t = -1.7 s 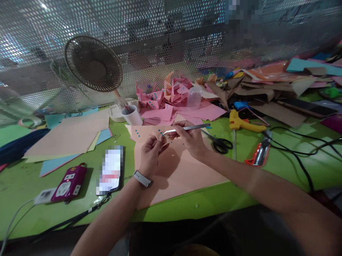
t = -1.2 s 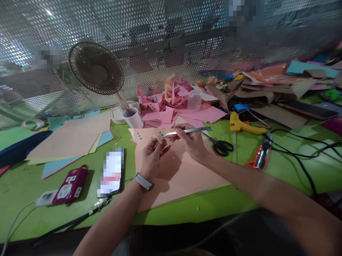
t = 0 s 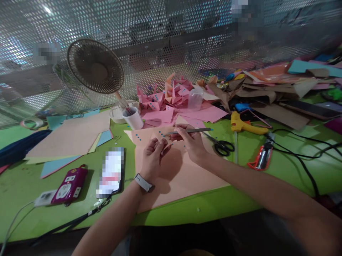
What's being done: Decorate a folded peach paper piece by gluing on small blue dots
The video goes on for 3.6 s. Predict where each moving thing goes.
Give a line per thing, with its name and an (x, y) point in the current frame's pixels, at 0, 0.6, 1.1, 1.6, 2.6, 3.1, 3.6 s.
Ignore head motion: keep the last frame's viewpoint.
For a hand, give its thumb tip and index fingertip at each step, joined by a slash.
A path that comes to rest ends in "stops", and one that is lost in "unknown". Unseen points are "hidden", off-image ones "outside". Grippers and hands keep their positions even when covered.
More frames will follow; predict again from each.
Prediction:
folded peach paper piece with blue dots: (146, 136) (145, 136) (150, 135) (151, 135) (168, 118) (174, 138) (203, 93)
metal tweezers: (189, 131) (188, 134) (194, 133) (188, 141) (210, 117) (208, 113) (208, 101)
left hand: (165, 141)/(163, 139) (163, 140)/(162, 140) (166, 142)/(164, 143) (168, 141)/(167, 141) (144, 135)/(152, 136) (128, 132)/(136, 132) (138, 132)/(145, 133)
right hand: (177, 126)/(176, 127) (175, 130)/(172, 127) (177, 126)/(173, 124) (171, 135)/(169, 132) (190, 114)/(189, 111) (190, 123)/(187, 120) (196, 98)/(193, 98)

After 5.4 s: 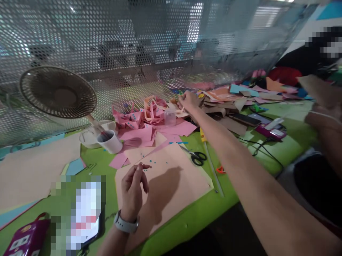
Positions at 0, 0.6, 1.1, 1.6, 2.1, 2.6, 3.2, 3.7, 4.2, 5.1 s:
metal tweezers: hidden (195, 166) (191, 153) (169, 149) (165, 149) stops
black-handled scissors: (194, 156) (194, 156) (194, 156) (194, 156) (194, 156) (194, 156) (195, 157) (196, 152) (167, 159) (173, 168)
blue paper strip: (179, 143) (179, 143) (179, 143) (179, 143) hidden hidden (160, 177) (161, 181) (153, 183) (144, 167)
thin wooden stick: (143, 169) (142, 161) (142, 159) (142, 159) (142, 159) (142, 159) (142, 159) (142, 159) (142, 159) hidden
left hand: (141, 166)/(147, 176) (145, 161)/(151, 168) (183, 225)/(185, 195) (183, 223)/(182, 192) (183, 203)/(181, 188) (160, 172)/(172, 178) (165, 174)/(166, 171) (164, 175)/(167, 176) (156, 172)/(159, 171) (145, 170)/(151, 168)
right hand: (181, 97)/(184, 98) (188, 165)/(185, 165) (192, 151)/(188, 147) (175, 142)/(168, 139) (172, 143)/(171, 141) (167, 168)/(165, 167) (193, 164)/(194, 160) (201, 158)/(204, 157) (169, 169)/(172, 164) (174, 180)/(177, 175)

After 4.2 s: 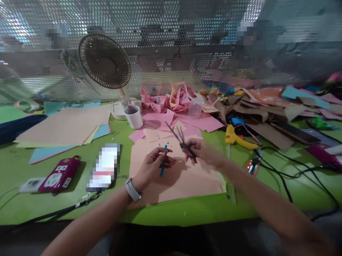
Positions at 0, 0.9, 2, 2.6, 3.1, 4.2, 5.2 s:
black-handled scissors: (183, 144) (183, 157) (179, 161) (180, 161) (181, 159) (182, 156) (179, 160)
blue paper strip: (164, 161) (159, 144) (162, 146) (163, 146) (163, 146) stops
left hand: (169, 151)/(172, 153) (160, 146)/(165, 147) (163, 147)/(166, 149) (163, 147)/(167, 149) (163, 146)/(167, 149) (159, 145)/(163, 145) (160, 145)/(164, 144)
right hand: (183, 151)/(186, 150) (184, 165)/(189, 162) (177, 172)/(185, 166) (178, 170)/(185, 166) (179, 168)/(186, 164) (179, 167)/(187, 163) (177, 170)/(185, 166)

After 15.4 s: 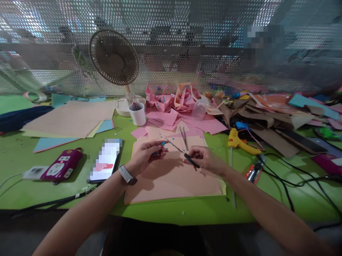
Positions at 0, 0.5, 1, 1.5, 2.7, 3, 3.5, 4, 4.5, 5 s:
black-handled scissors: (186, 155) (250, 117) (227, 145) (216, 138) (217, 140) (217, 140) (217, 140) (217, 140) (217, 140) hidden
blue paper strip: (162, 146) (157, 142) (202, 142) (213, 132) stops
large peach paper sheet: (173, 171) (173, 171) (173, 171) (173, 171) (173, 171) (173, 171) (173, 171) (174, 166) (173, 160) (170, 158)
left hand: (164, 146)/(167, 142) (161, 137)/(161, 135) (210, 139)/(207, 140) (209, 138)/(208, 136) unknown
right hand: (184, 164)/(192, 160) (255, 125)/(233, 130) (224, 147)/(232, 153) (216, 142)/(222, 144) (197, 184)/(194, 159) (197, 176)/(192, 161) (197, 171)/(193, 158) (204, 196)/(195, 189) (190, 185)/(181, 176) (199, 139)/(199, 144)

